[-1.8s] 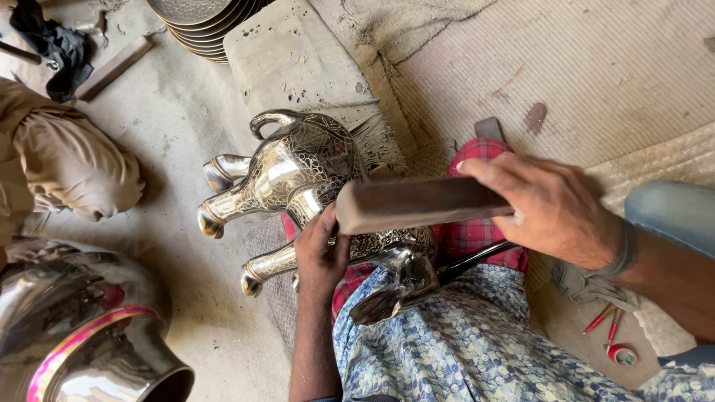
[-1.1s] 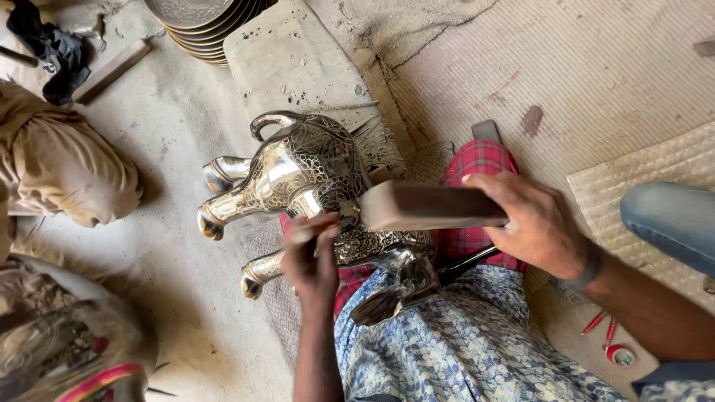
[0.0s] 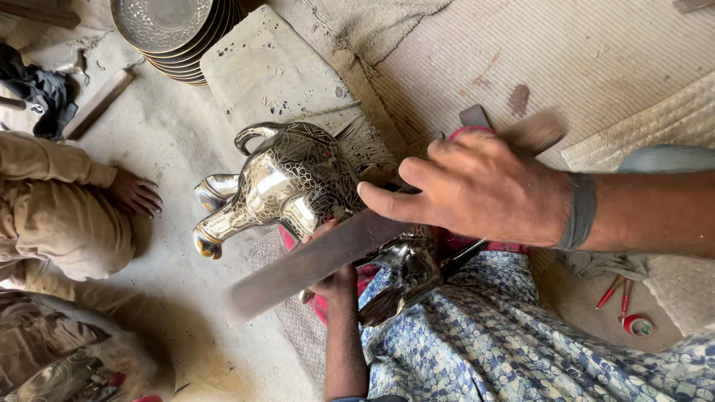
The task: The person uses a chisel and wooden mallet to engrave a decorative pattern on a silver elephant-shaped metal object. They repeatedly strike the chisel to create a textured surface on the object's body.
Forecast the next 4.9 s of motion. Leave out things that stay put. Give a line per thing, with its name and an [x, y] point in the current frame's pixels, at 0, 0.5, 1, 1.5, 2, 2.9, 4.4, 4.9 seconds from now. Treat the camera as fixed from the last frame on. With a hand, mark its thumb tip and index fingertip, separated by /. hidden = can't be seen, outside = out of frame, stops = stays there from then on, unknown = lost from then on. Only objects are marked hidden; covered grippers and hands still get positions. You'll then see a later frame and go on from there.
long wooden mallet bar: [402, 210] [409, 215] [375, 235] [348, 247] [380, 221] [448, 213] [441, 173] [439, 181]
left hand: [338, 240]/[327, 234] [341, 235]/[325, 231] [342, 238]/[328, 232] [345, 234]/[332, 232] [342, 243]/[331, 241] [338, 241]/[331, 240] [357, 223]/[360, 194] [361, 228]/[365, 199]
right hand: [407, 196]/[360, 186] [417, 198]/[365, 193] [394, 199]/[347, 192] [399, 207]/[367, 193] [441, 188]/[403, 179] [489, 191]/[447, 176] [468, 213]/[464, 169] [464, 221]/[464, 176]

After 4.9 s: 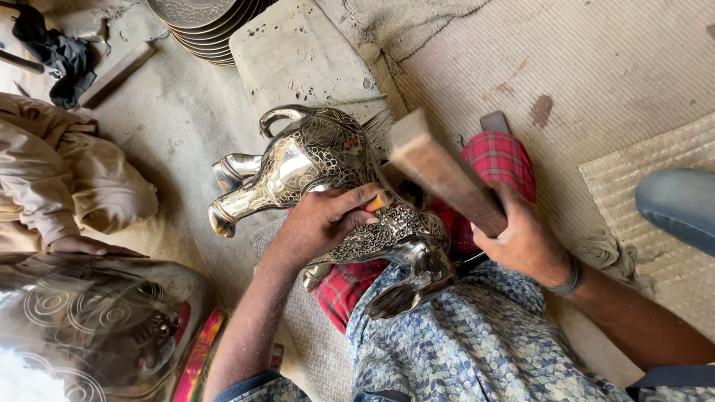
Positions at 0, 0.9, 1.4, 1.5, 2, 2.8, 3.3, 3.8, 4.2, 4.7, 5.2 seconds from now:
long wooden mallet bar: [456, 182] [472, 176] [533, 121] [432, 193] [448, 158] [442, 184] [444, 168] [461, 165] [439, 188] [480, 100] [425, 123]
small orange and red chisel: [377, 202] [380, 205] [374, 201] [369, 198] [340, 183] [373, 195] [375, 196] [378, 195] [375, 197] [354, 197] [356, 200]
left hand: [373, 221]/[380, 193] [374, 223]/[385, 191] [368, 222]/[372, 190] [371, 222]/[377, 200] [355, 201]/[346, 167] [372, 214]/[374, 183] [373, 217]/[374, 194] [374, 217]/[381, 184] [373, 216]/[379, 193] [364, 216]/[351, 182] [363, 219]/[353, 187]
right hand: [476, 225]/[481, 179] [475, 229]/[481, 183] [474, 206]/[482, 198] [471, 206]/[467, 184] [468, 209]/[472, 169] [478, 205]/[472, 166] [472, 214]/[469, 172] [469, 218]/[470, 176] [471, 220]/[470, 177] [460, 188]/[459, 159] [462, 185]/[450, 147]

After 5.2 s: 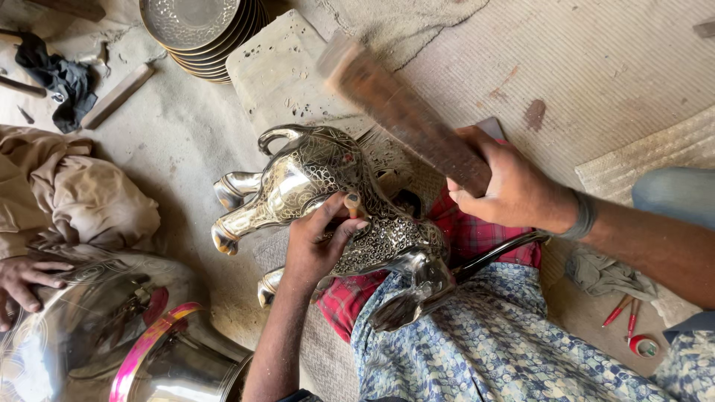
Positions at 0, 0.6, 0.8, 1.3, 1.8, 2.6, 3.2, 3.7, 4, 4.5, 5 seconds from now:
long wooden mallet bar: [419, 128] [429, 180] [435, 185] [425, 186] [425, 162] [431, 135] [429, 155] [442, 170] [450, 150] [444, 154] [431, 162]
small orange and red chisel: [354, 207] [356, 210] [357, 216] [357, 209] [368, 191] stops
left hand: [362, 225]/[351, 194] [363, 225]/[356, 196] [362, 225]/[357, 201] [356, 219]/[353, 212] [377, 212]/[364, 179] [378, 212]/[367, 185] [378, 208]/[366, 180] [377, 208]/[366, 181] [377, 208]/[366, 173] [376, 208]/[367, 173] [377, 212]/[368, 179]
right hand: [458, 188]/[444, 151] [467, 202]/[451, 152] [465, 203]/[450, 163] [478, 211]/[459, 165] [456, 210]/[451, 154] [464, 189]/[452, 150] [468, 191]/[453, 147] [483, 193]/[469, 148] [486, 204]/[474, 159] [476, 197]/[467, 153] [471, 193]/[462, 159]

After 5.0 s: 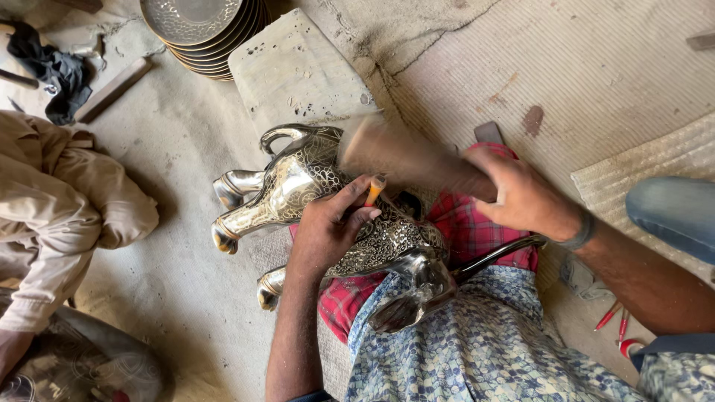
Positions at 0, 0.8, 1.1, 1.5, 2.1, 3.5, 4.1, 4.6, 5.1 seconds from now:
long wooden mallet bar: [433, 166] [466, 133] [438, 187] [426, 198] [439, 170] [482, 168] [454, 209] [449, 214] [485, 200]
small orange and red chisel: [373, 193] [375, 196] [374, 201] [338, 208] [334, 234] [331, 228] [337, 236] [340, 236] [317, 241]
left hand: [378, 214]/[371, 181] [379, 218]/[375, 182] [371, 219]/[370, 190] [356, 217]/[329, 199] [355, 219]/[340, 209] [345, 231]/[320, 223] [341, 244]/[321, 236] [356, 247]/[332, 237] [329, 250]/[346, 239]
right hand: [471, 199]/[464, 164] [473, 201]/[471, 154] [476, 218]/[474, 180] [452, 236]/[452, 190] [468, 158]/[438, 133] [485, 168]/[458, 144] [436, 198]/[389, 196] [432, 204]/[394, 192] [440, 191]/[393, 200]

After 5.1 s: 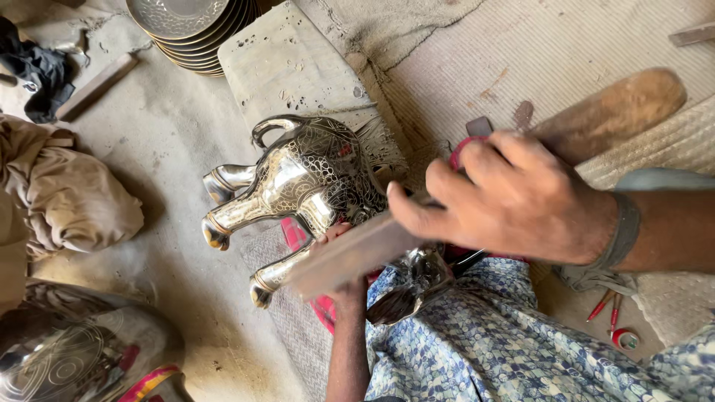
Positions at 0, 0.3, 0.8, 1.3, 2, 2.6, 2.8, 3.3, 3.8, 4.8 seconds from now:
long wooden mallet bar: [480, 188] [460, 175] [448, 180] [436, 202] [434, 182] [469, 193] [468, 196] [452, 199] [443, 155] [454, 177]
small orange and red chisel: [312, 234] [296, 237] [381, 199] [392, 211] [373, 191] [373, 200] [374, 199] [375, 205] [377, 185] [371, 193]
left hand: [324, 244]/[341, 233] [321, 228]/[300, 221] [375, 219]/[388, 185] [381, 223]/[400, 205] [375, 213]/[371, 179] [376, 218]/[375, 182] [377, 217]/[375, 184] [374, 222]/[382, 193] [379, 206]/[374, 174] [377, 210]/[369, 180]
right hand: [436, 180]/[390, 188] [467, 169]/[449, 146] [457, 226]/[462, 186] [447, 225]/[457, 201] [457, 211]/[461, 169] [482, 210]/[476, 167] [484, 215]/[483, 166] [480, 216]/[483, 191] [466, 196]/[463, 158] [491, 200]/[481, 158]

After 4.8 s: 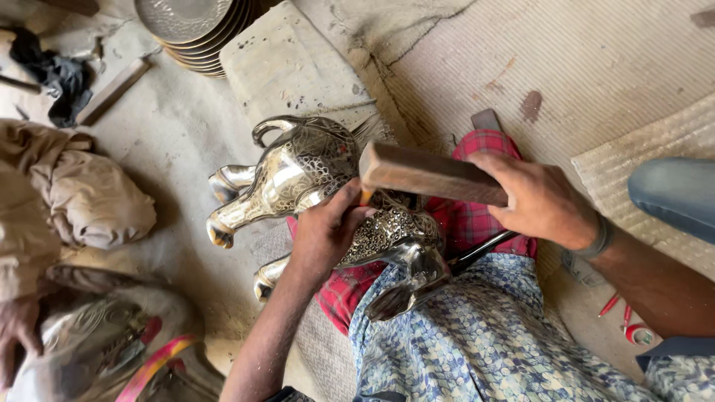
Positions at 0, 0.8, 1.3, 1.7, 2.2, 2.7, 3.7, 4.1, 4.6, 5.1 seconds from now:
long wooden mallet bar: [449, 179] [429, 186] [490, 167] [460, 193] [486, 145] [445, 201] [463, 201] [482, 188] [466, 210] [529, 176]
small orange and red chisel: [365, 197] [353, 331] [319, 238] [360, 221] [362, 219] [365, 225] [359, 235] [361, 237] [365, 237] [370, 236]
left hand: [371, 213]/[363, 183] [361, 337]/[355, 302] [338, 250]/[321, 228] [363, 239]/[357, 206] [363, 239]/[362, 206] [370, 241]/[377, 225] [361, 252]/[370, 222] [359, 252]/[367, 224] [368, 252]/[378, 238] [362, 252]/[376, 223]
right hand: [487, 201]/[476, 158] [456, 216]/[452, 178] [474, 228]/[485, 199] [495, 237]/[490, 185] [493, 210]/[487, 151] [496, 223]/[491, 170] [504, 241]/[493, 195] [511, 244]/[503, 191] [508, 241]/[509, 191] [512, 239]/[520, 190]

